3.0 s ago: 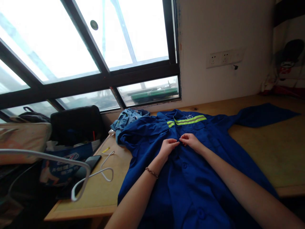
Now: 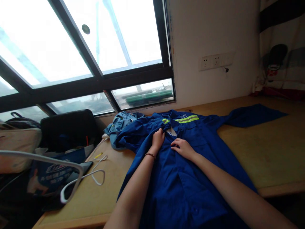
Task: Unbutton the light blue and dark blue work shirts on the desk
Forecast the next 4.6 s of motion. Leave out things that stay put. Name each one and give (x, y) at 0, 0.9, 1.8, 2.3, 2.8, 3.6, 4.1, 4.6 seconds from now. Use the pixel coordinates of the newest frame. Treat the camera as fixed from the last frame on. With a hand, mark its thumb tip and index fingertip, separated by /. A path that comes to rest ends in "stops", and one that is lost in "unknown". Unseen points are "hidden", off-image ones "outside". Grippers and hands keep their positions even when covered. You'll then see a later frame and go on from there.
left hand: (164, 134)/(164, 132) (174, 149)/(172, 149) (173, 148)/(171, 150) (175, 148)/(171, 151) (174, 150)/(172, 153) stops
right hand: (173, 147)/(171, 146) (174, 146)/(177, 141) (175, 145)/(177, 143) (174, 146)/(177, 145) (173, 146)/(175, 146) (172, 146)/(174, 147) (173, 143)/(175, 145) (178, 138)/(180, 139)

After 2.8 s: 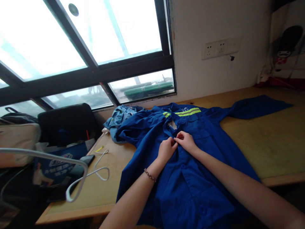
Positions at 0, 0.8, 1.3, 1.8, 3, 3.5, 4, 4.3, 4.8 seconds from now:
dark blue work shirt with reflective stripes: (184, 156) (184, 156) (184, 156) (184, 155) (183, 146) (182, 147) stops
right hand: (175, 138)/(177, 139) (174, 138)/(176, 139) (176, 135)/(177, 138) (180, 131)/(182, 132) (178, 140)/(176, 138) (176, 141)/(176, 140) (175, 142)/(176, 141) (175, 141)/(176, 143) (177, 139)/(178, 141)

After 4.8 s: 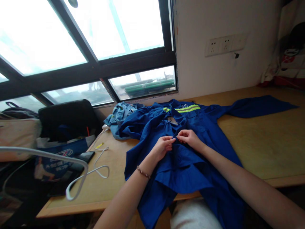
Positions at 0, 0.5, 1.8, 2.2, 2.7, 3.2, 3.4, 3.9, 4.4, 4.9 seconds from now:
left hand: (176, 140)/(174, 141) (177, 139)/(174, 140) (178, 139)/(172, 144) (168, 134)/(162, 131) (185, 146)/(181, 146) (175, 139)/(171, 139) (175, 138)/(172, 139) (177, 139)/(173, 140) (178, 140)/(175, 141) (179, 142)/(181, 141)
right hand: (177, 137)/(178, 139) (178, 136)/(177, 138) (182, 130)/(183, 132) (192, 122)/(194, 124) (192, 121)/(194, 122) (182, 138)/(184, 140) (181, 137)/(181, 140) (178, 139)/(179, 139) (178, 137)/(180, 139) (178, 135)/(178, 137)

